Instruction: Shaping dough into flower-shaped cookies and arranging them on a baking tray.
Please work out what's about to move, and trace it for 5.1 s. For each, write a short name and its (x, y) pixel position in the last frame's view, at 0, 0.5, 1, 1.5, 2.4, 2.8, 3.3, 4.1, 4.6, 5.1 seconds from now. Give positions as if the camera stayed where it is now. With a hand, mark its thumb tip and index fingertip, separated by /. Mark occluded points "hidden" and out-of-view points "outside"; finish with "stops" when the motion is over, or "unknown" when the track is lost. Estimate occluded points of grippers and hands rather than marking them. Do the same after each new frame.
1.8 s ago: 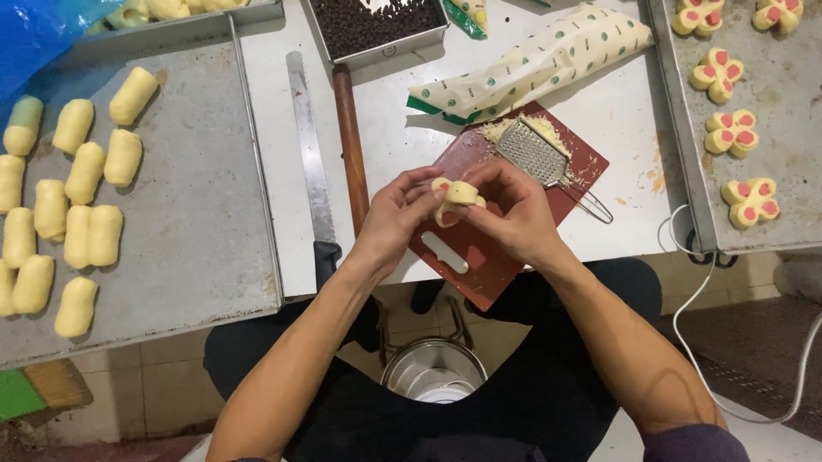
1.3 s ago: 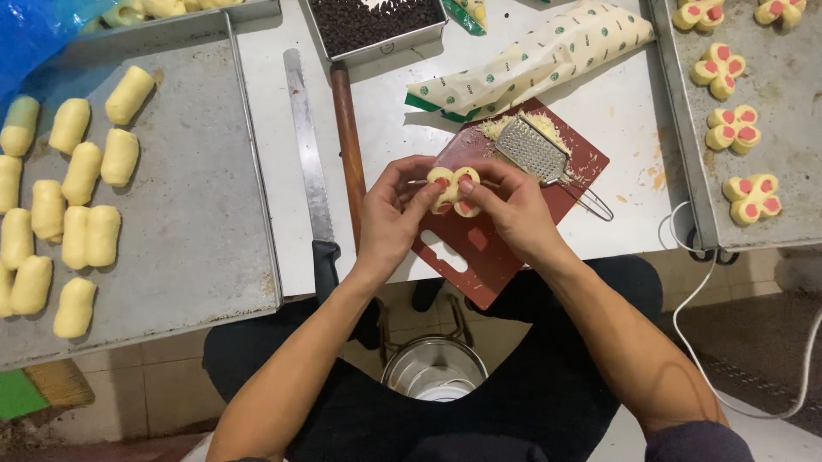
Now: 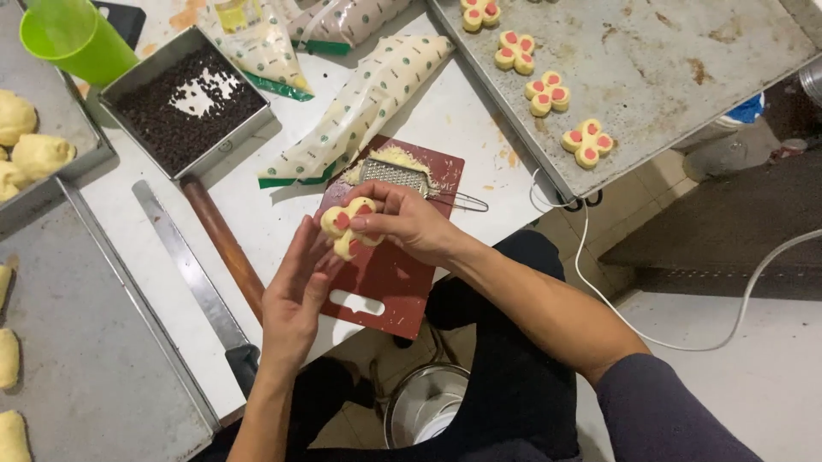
flower-shaped dough piece with pink centers: (351, 225) (564, 5) (565, 30) stops
left hand: (327, 271)/(303, 214) (345, 262)/(331, 229) (350, 257)/(332, 223) (356, 260)/(333, 223) (363, 264)/(337, 223) stops
right hand: (348, 222)/(341, 200) outside (559, 21)/(577, 21) (584, 6)/(592, 6) (588, 16)/(591, 18) (591, 16)/outside (581, 1)/outside (571, 6)/(557, 3) outside outside

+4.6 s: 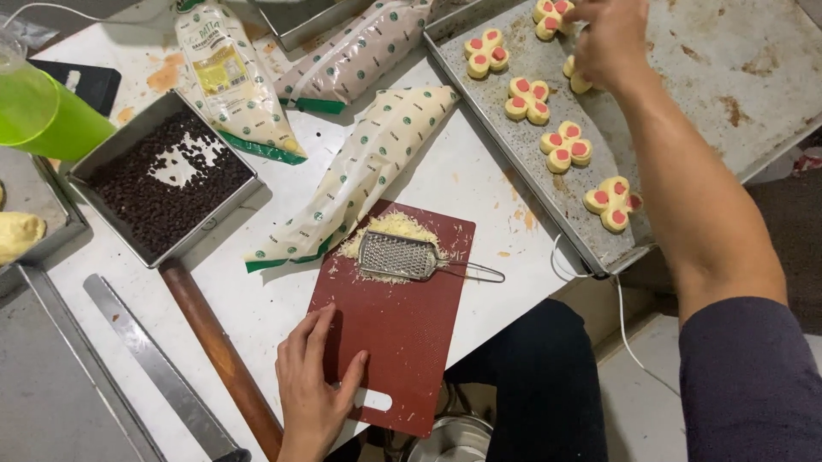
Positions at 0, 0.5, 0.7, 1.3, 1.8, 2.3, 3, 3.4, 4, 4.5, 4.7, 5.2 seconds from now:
metal baking tray of flower cookies: (651, 87) (651, 87) (651, 87) (651, 87) (651, 87) (651, 87) (651, 87) (651, 87) (651, 87) (658, 87) (669, 89) (694, 73)
left hand: (362, 354)/(333, 309) (363, 354)/(334, 309) (364, 353)/(334, 308) (365, 359)/(333, 311) (365, 357)/(335, 308) (364, 353)/(333, 304) outside/(298, 413) outside (550, 443)/(543, 398) (580, 225)/(520, 187) (587, 229)/(531, 185) (634, 212)/(548, 168)
right hand: (592, 33)/(561, 19) (580, 7)/(575, 3) (546, 20)/(544, 16) (550, 18)/(545, 12) (558, 27)/(554, 17) (563, 39)/(546, 21) (351, 382)/(363, 390) (467, 437)/(456, 406) outside (611, 256)/(622, 232) (605, 257)/(617, 228) (568, 234)/(629, 187)

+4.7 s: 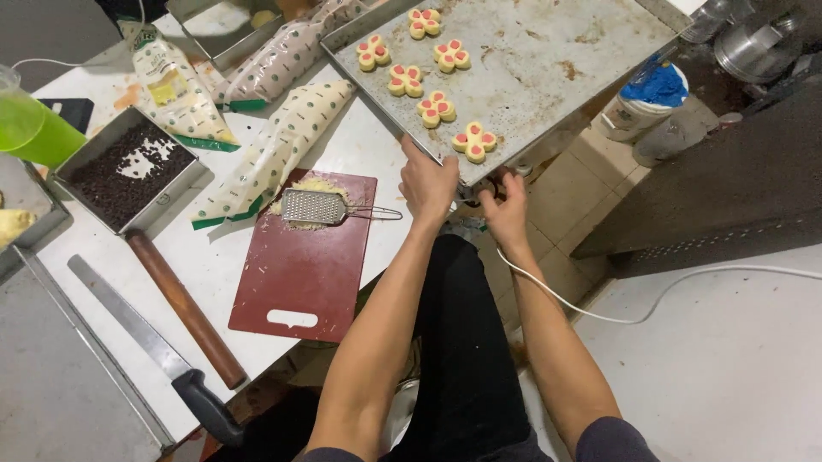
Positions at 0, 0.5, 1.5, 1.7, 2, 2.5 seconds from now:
metal baking tray of flower cookies: (506, 62) (517, 47) (519, 39) (522, 38) (522, 38) (495, 65)
black power bank: hidden hidden hidden hidden (459, 178) (539, 279)
white charging cable: (584, 312) (584, 312) (568, 315) (577, 336) (572, 358) (569, 376)
left hand: (448, 163)/(408, 139) (466, 139)/(415, 124) (463, 131)/(417, 123) (461, 127)/(418, 124) (465, 128)/(418, 126) (451, 166)/(405, 151)
right hand: (485, 193)/(489, 170) (433, 167)/(478, 130) (448, 188)/(468, 150) (444, 189)/(461, 151) (429, 195)/(438, 158) (535, 303)/(528, 267)

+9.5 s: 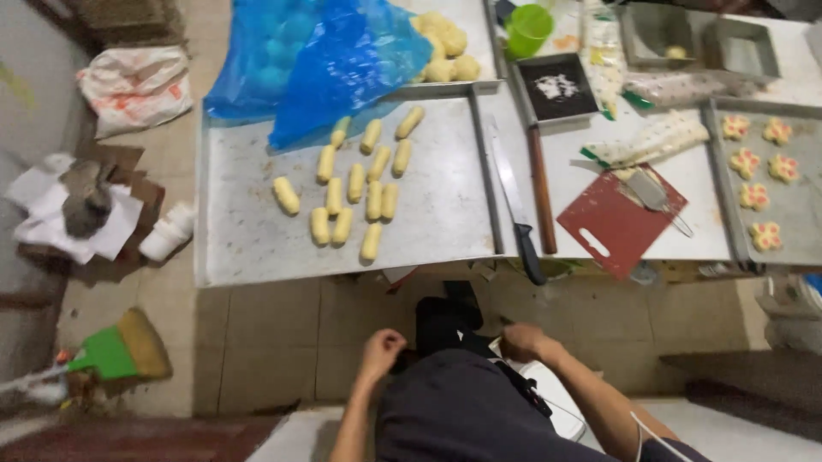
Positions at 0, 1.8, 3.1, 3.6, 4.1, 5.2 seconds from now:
left hand: (401, 343)/(400, 340) (131, 401)/(139, 399) (106, 126)/(109, 138) unknown
right hand: (508, 360)/(507, 355) (234, 308)/(238, 305) (91, 34)/(99, 42) (177, 8)/(183, 17) outside outside

